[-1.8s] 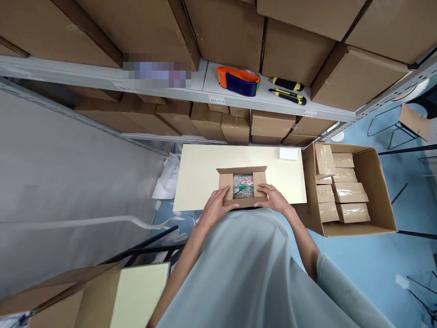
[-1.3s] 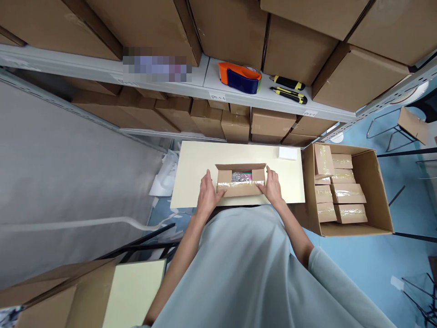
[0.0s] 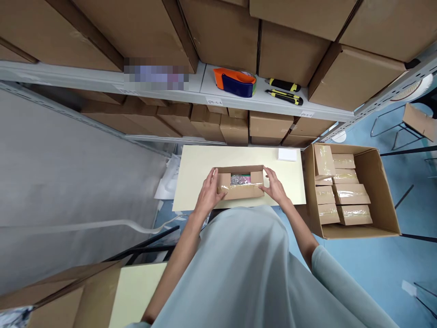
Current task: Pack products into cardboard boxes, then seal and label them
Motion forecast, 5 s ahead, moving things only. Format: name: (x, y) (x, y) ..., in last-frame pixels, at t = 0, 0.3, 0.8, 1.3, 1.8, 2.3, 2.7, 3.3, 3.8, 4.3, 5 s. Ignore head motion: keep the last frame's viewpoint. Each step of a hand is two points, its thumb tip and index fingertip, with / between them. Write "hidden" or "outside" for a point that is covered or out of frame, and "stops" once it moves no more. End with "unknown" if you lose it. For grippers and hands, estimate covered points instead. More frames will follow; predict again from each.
orange and blue tape dispenser: (235, 82) (235, 82) (235, 82) (235, 82) (235, 82) (235, 82) (235, 82) (230, 83) (233, 159) (234, 181) (230, 195)
left hand: (225, 191)/(217, 169) (225, 191)/(218, 169) (223, 185)/(222, 182) (227, 183)/(220, 183) (223, 182)/(219, 179) (221, 131)/(223, 131) (221, 94)/(226, 93) (225, 115)/(228, 112) (233, 175)/(233, 174) (232, 196)/(233, 197) (215, 187)/(218, 187)
right hand: (261, 185)/(263, 167) (261, 185)/(263, 166) (261, 183)/(260, 179) (261, 183)/(259, 180) (260, 182)/(259, 178) (251, 142)/(249, 137) (241, 94)/(238, 84) (240, 96)/(237, 90) (237, 171)/(237, 167) (232, 191)/(231, 185) (235, 207)/(242, 204)

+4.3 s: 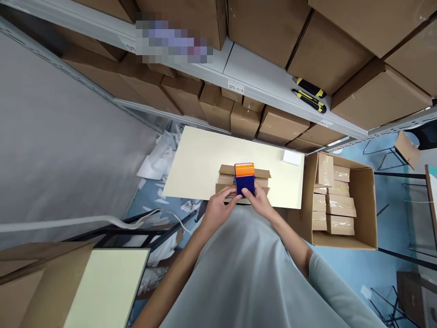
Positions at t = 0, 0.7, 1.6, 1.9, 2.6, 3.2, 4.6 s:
small cardboard box: (244, 180) (244, 180) (244, 180) (244, 180) (234, 180) (236, 180) (242, 181)
orange and blue tape dispenser: (245, 179) (242, 193) (235, 203) (248, 194) (245, 177) (241, 179) (245, 180)
left hand: (242, 195)/(240, 195) (233, 184)/(231, 183) (217, 190)/(218, 193) (199, 181)/(198, 184) (208, 174)/(208, 178) (212, 178)/(211, 180) (241, 192)/(225, 168)
right hand: (243, 189)/(240, 182) (244, 206)/(249, 204) (234, 211)/(244, 209) (246, 199)/(258, 201) (242, 181)/(254, 183) (236, 182)/(251, 185) (237, 185)/(254, 187)

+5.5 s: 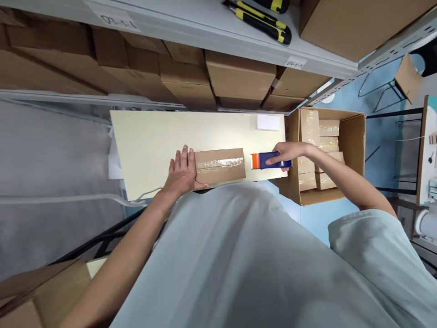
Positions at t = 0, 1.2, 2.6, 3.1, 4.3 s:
orange and blue tape dispenser: (270, 160) (262, 152) outside stops
left hand: (214, 181)/(192, 149) (230, 178)/(209, 142) (147, 93)/(157, 74) (203, 162)/(238, 161) (204, 162)/(186, 150)
right hand: (261, 169)/(275, 168) (260, 157)/(268, 157) (182, 19)/outside (212, 182)/(212, 171) (226, 156)/(243, 138)

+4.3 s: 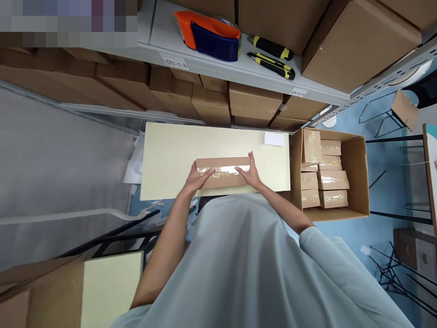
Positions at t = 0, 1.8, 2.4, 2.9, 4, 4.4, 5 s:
small cardboard box: (223, 172) (222, 159) (220, 170) (220, 178) (223, 161) stops
left hand: (215, 169)/(200, 159) (210, 157)/(204, 146) (202, 174)/(203, 164) (200, 193)/(197, 181) (200, 178)/(199, 176) (200, 176)/(197, 161) (267, 148)/(269, 141)

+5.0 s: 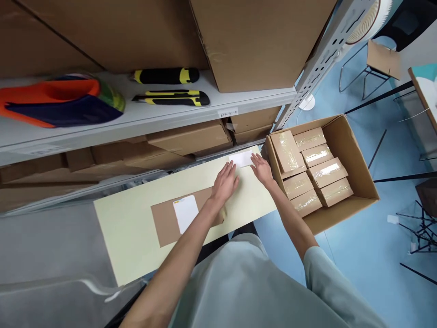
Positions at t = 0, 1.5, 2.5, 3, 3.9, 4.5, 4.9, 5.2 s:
white shipping label: (242, 159) (241, 159) hidden hidden (206, 185) (187, 256) (171, 271) (157, 291)
right hand: (252, 165)/(249, 158) (256, 163)/(253, 164) (241, 165)/(232, 154) (239, 165)/(231, 154) (236, 165)/(232, 153) (188, 248)/(201, 239) (170, 265)/(197, 246) (158, 280)/(191, 255)

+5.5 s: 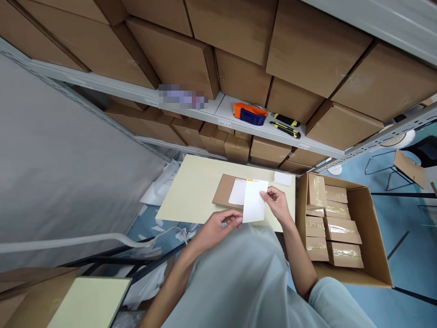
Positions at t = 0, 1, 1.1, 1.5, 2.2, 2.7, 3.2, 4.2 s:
white shipping label: (255, 200) (251, 211) (247, 212) (237, 226) (225, 210) (207, 200) (206, 191) (240, 193)
label backing paper: hidden hidden hidden hidden (220, 203) (176, 194) (104, 148) hidden
left hand: (244, 218)/(243, 221) (240, 232)/(239, 234) (240, 232)/(239, 234) (235, 227)/(236, 231) (213, 213)/(213, 215) (159, 191)/(160, 192) (142, 154)/(111, 139) (233, 198)/(229, 201)
right hand: (260, 192)/(263, 199) (255, 203)/(256, 207) (249, 207)/(249, 207) (237, 227)/(239, 224) (235, 210)/(236, 215) (223, 199)/(225, 204) (211, 195)/(212, 202) (234, 219)/(234, 220)

